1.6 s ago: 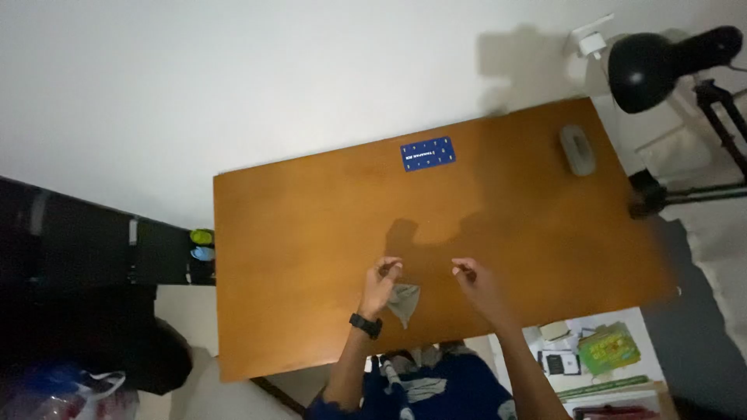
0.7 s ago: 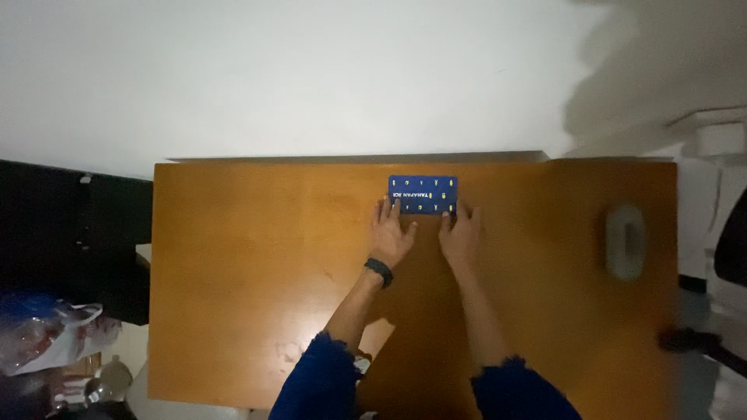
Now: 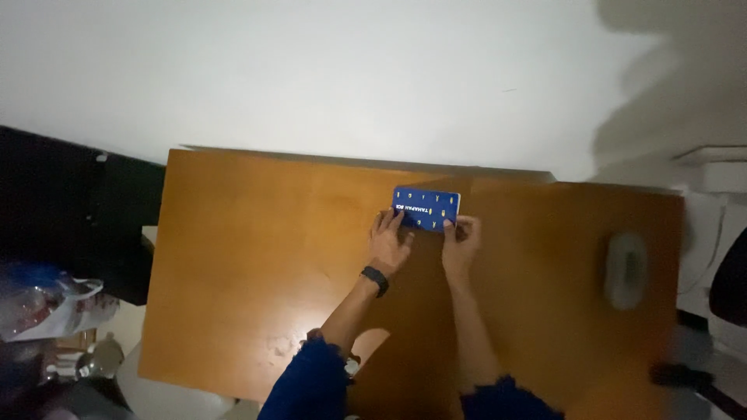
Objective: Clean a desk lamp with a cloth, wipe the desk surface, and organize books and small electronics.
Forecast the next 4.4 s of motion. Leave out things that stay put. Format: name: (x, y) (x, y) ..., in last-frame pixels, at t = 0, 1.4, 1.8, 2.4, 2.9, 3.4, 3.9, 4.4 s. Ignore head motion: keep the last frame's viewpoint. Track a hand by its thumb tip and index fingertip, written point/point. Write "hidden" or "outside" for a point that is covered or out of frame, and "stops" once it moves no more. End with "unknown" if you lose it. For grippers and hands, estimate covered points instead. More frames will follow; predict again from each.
blue bank passbook: (425, 209) outside outside outside outside outside outside outside
left hand: (411, 236)/(400, 212) outside outside outside outside outside outside outside
right hand: (447, 220)/(456, 220) outside outside outside outside outside outside outside

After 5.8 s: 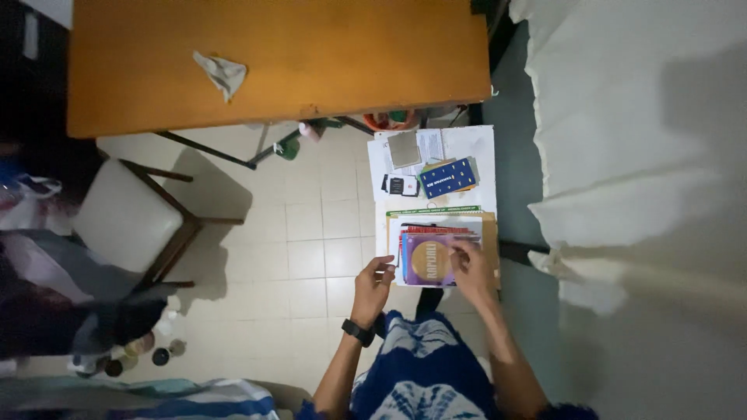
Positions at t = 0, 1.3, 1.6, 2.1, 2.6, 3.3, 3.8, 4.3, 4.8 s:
left hand: (391, 269)/(393, 258) (285, 367)/(292, 352) (286, 341)/(290, 326) (241, 277)/(245, 265) (150, 194)/(157, 184) (199, 79)/(207, 73) (224, 3)/(233, 2) outside outside
right hand: (450, 252)/(450, 243) (331, 371)/(332, 359) (338, 332)/(337, 321) (294, 255)/(293, 247) (216, 195)/(207, 179) (237, 62)/(241, 57) outside/(296, 0) outside outside

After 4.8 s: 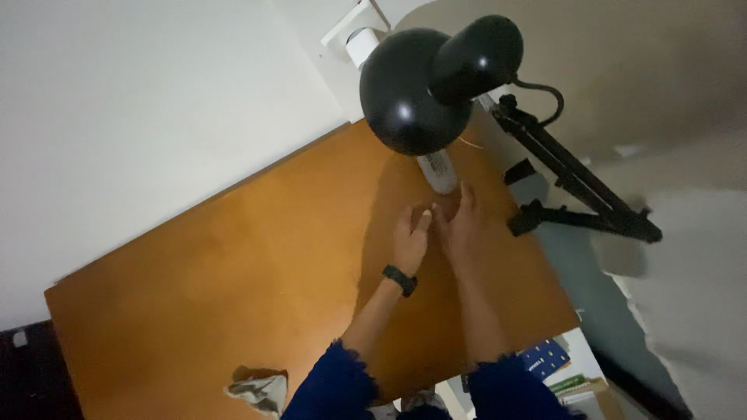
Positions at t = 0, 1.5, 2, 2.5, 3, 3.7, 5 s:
blue bank passbook: (542, 360) (542, 360) (542, 360) (542, 360) (542, 360) (542, 360) (557, 345)
gray oval case: (437, 168) outside outside outside outside outside (574, 297)
left hand: (427, 209)/(420, 201) outside outside outside outside outside (609, 406)/(583, 380)
right hand: (434, 203)/(465, 182) outside outside outside outside outside (616, 350)/(621, 321)

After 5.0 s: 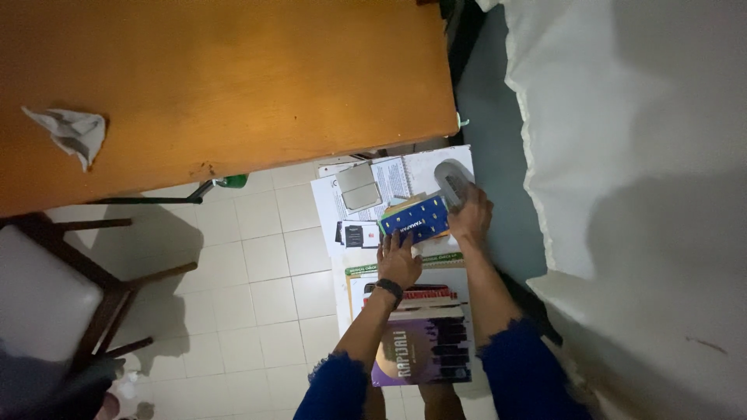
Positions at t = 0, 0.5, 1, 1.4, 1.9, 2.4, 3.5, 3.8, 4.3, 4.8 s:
gray oval case: (455, 187) (454, 187) (455, 184) (439, 177) stops
light gray cloth: (74, 132) (74, 132) (74, 132) (74, 132) (74, 132) (74, 132) (59, 118) (73, 113) (61, 57) (220, 17)
left hand: (419, 258)/(409, 232) (417, 262)/(404, 235) (395, 273)/(383, 246) (288, 363)/(282, 338) outside outside/(113, 414) outside/(7, 140) outside outside outside
right hand: (451, 211)/(468, 184) (451, 213)/(464, 186) (443, 219)/(448, 199) (344, 333)/(339, 311) outside outside outside (15, 100)/(16, 94) outside outside

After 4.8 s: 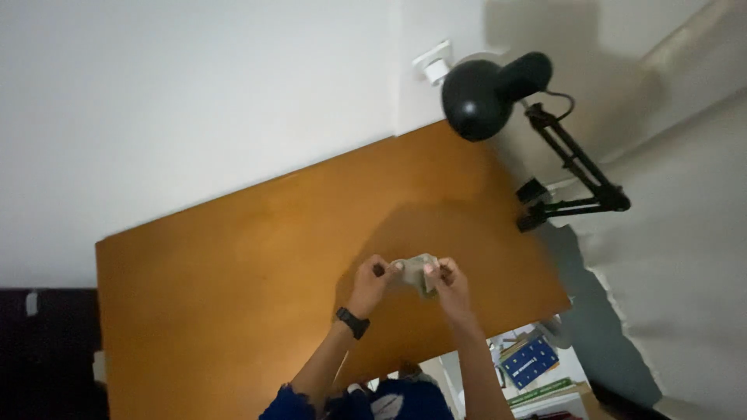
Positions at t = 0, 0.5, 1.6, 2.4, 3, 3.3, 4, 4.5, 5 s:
light gray cloth: (417, 273) (460, 248) (536, 295) (461, 222) (495, 193) (520, 189) (481, 242) (485, 229) (466, 214)
black swing-arm desk lamp: (496, 93) (496, 93) (480, 198) (500, 209) (484, 236) (480, 239) (516, 223) (497, 240) (492, 238)
left hand: (400, 265)/(388, 276) (450, 134)/(442, 126) (450, 233)/(467, 235) (424, 255)/(458, 250) (450, 262)/(480, 269) (461, 266)/(478, 273) (488, 271)/(482, 250) (482, 221)/(485, 209) (484, 214)/(494, 221)
right hand: (430, 266)/(429, 270) (487, 243)/(482, 240) (530, 313)/(535, 317) (462, 269)/(459, 235) (478, 219)/(494, 207) (488, 217)/(493, 215) (510, 287)/(502, 269) (540, 271)/(527, 281) (545, 269)/(527, 255)

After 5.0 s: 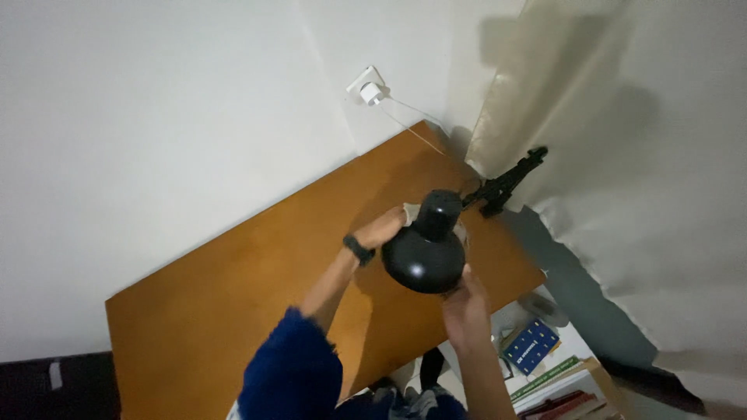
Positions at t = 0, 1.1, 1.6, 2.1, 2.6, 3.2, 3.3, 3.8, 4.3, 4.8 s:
light gray cloth: (411, 215) (456, 206) (397, 229) (402, 223) (445, 276) (441, 273) (448, 268) (453, 226) (428, 256) (381, 189)
black swing-arm desk lamp: (430, 239) (434, 251) (432, 249) (427, 255) (431, 232) (433, 241) (429, 238) (430, 240) (425, 227) (406, 250)
left hand: (414, 219)/(428, 222) (447, 237)/(444, 222) (393, 258)/(392, 232) (401, 234)/(416, 231) (445, 310)/(461, 282) (396, 277)/(380, 257) (391, 270)/(385, 255) (393, 266)/(402, 273) (394, 270)/(392, 285) (378, 277)/(378, 291)
right hand: (469, 267)/(453, 255) (469, 273)/(462, 290) (471, 274)/(460, 290) (471, 278)/(459, 275) (478, 278)/(462, 266) (442, 293)/(456, 262) (448, 282)/(462, 253) (441, 231)/(431, 226) (420, 269)/(427, 235) (393, 183)/(399, 177)

